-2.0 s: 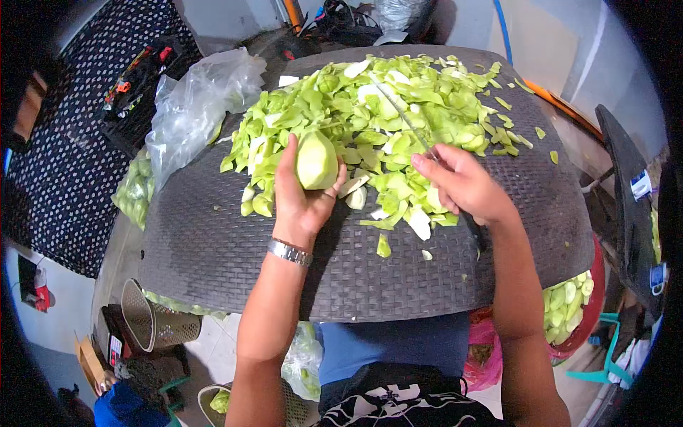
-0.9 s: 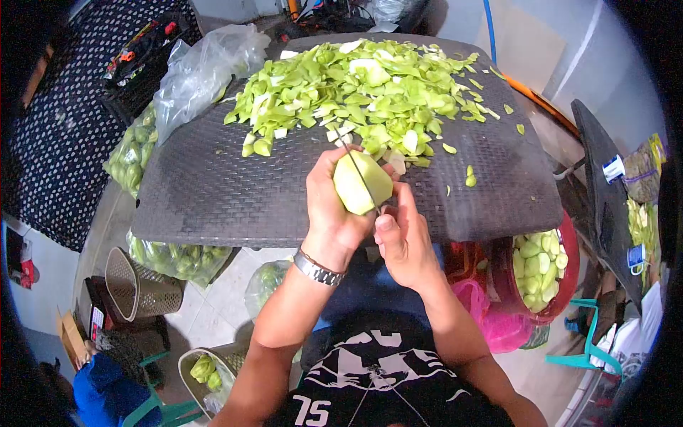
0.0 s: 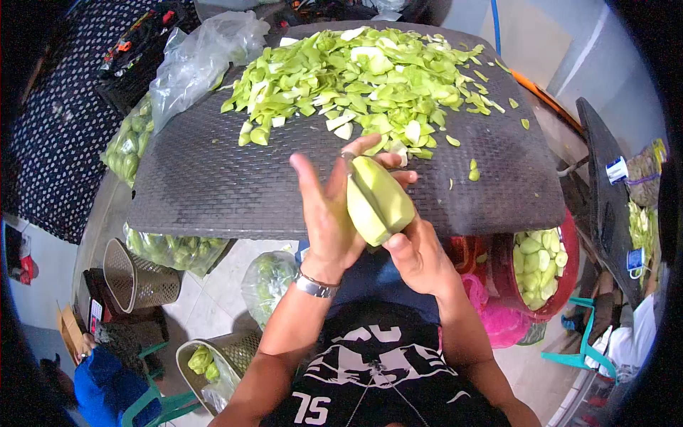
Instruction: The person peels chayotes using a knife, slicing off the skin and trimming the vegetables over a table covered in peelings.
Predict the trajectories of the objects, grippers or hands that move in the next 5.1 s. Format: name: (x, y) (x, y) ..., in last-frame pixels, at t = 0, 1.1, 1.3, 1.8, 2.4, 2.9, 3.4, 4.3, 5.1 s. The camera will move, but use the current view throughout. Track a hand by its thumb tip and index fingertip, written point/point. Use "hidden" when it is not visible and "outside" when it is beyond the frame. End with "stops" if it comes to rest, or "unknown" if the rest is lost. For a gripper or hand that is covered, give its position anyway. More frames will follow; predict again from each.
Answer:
kitchen knife with black handle: (372, 203) (344, 196) (356, 196) (395, 209) (382, 194) (378, 196) (410, 170) (375, 236) (357, 212)
peeled chayote: (379, 200) (351, 187) (353, 192) (377, 193) (375, 194) (376, 194) (346, 184) (362, 197) (360, 213)
left hand: (293, 157)/(379, 140) (383, 203)/(361, 175) (394, 203)/(356, 175) (372, 222)/(403, 145) (384, 216)/(382, 169) (386, 205)/(389, 150) (355, 191)/(326, 151) (357, 185)/(368, 178) (344, 194)/(357, 184)
right hand: (386, 237)/(386, 191) (367, 244)/(379, 225) (375, 236)/(373, 230) (403, 216)/(417, 210) (406, 213)/(406, 199) (401, 218)/(398, 199) (420, 176)/(412, 189) (373, 265)/(407, 201) (369, 240)/(390, 192)

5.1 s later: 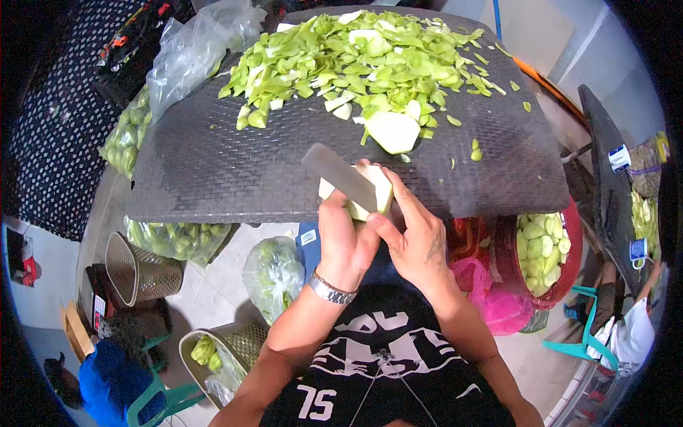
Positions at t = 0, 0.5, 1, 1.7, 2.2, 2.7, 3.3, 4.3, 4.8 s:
kitchen knife with black handle: (356, 189) (365, 139) (448, 89) (380, 232) (380, 238) (378, 227) (380, 238) (391, 228) (390, 226)
peeled chayote: (360, 191) (345, 182) (344, 177) (340, 164) (335, 167) (346, 185) (315, 169) (356, 177) (353, 175)
left hand: (343, 171)/(356, 161) (348, 167)/(331, 158) (312, 155)/(348, 143) (303, 143)/(338, 129) (294, 144)/(335, 132) (304, 163)/(344, 153) (276, 149)/(308, 136) (327, 143)/(372, 143) (328, 149)/(362, 139)
right hand: (369, 218)/(390, 168) (379, 167)/(380, 164) (453, 77)/(447, 93) (393, 255)/(402, 233) (392, 262)/(397, 253) (387, 251)/(397, 257) (395, 272)/(400, 261) (390, 254)/(397, 252) (388, 252)/(398, 252)

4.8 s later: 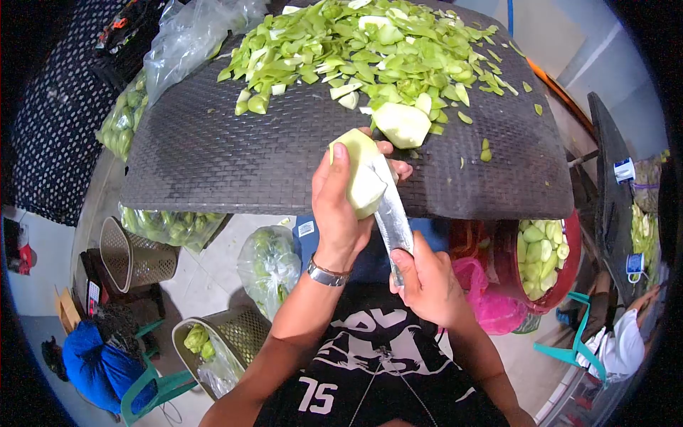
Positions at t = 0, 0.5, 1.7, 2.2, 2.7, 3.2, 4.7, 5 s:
kitchen knife with black handle: (395, 226) (398, 228) (386, 211) (384, 209) (378, 206) (372, 198) (479, 185) (481, 194)
peeled chayote: (360, 172) (364, 170) (335, 147) (332, 147) (333, 150) (338, 161) (390, 237) hidden
left hand: (334, 143)/(371, 132) (340, 136)/(380, 139) (301, 118)/(332, 111) (299, 115)/(329, 107) (293, 118)/(327, 113) (295, 136)/(326, 129) (400, 236)/(408, 204) (461, 276)/(466, 265)
right hand: (391, 255)/(402, 254) (403, 259)/(415, 254) (410, 243)/(407, 218) (407, 241)/(404, 220) (401, 241)/(399, 222) (401, 233)/(395, 207) (475, 196)/(465, 203) (474, 224)/(464, 225)

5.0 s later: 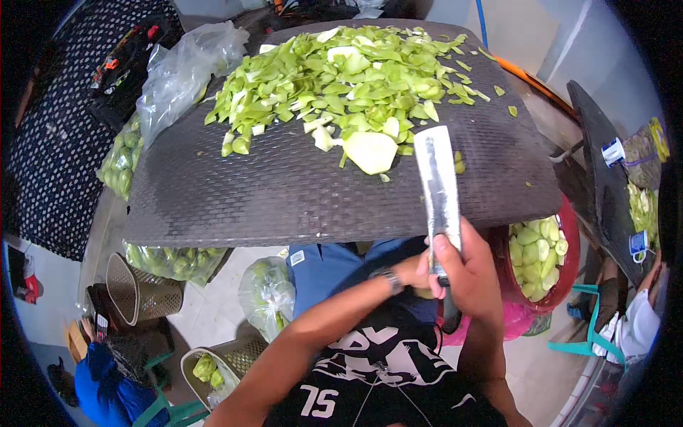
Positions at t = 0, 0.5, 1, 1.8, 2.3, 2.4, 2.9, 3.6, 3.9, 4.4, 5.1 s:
kitchen knife with black handle: (443, 208) (452, 213) (459, 218) (488, 213) (400, 213) (408, 231) (391, 251) (387, 252) (385, 256) (384, 231) (451, 243)
peeled chayote half: (370, 152) (370, 152) (373, 151) (425, 139) (365, 184) (360, 183) (345, 195) (355, 202) (353, 200) (333, 202) (363, 272)
left hand: (445, 288)/(451, 277) (437, 279)/(428, 276) (372, 155)/(338, 158) (429, 144)/(423, 125) (324, 156)/(372, 143) (319, 160)/(365, 148) (310, 164)/(353, 154) (318, 173)/(361, 169) (315, 183)/(348, 168) (296, 187)/(326, 170) (371, 266)/(369, 257)
right hand: (437, 237)/(430, 240) (443, 238)/(435, 239) (448, 236)/(440, 236) (477, 223)/(461, 239) (401, 239)/(396, 236) (411, 242)/(390, 253) (398, 278)/(403, 256) (393, 276)/(392, 247) (388, 276)/(382, 247) (386, 246)/(383, 224) (449, 246)/(446, 232)

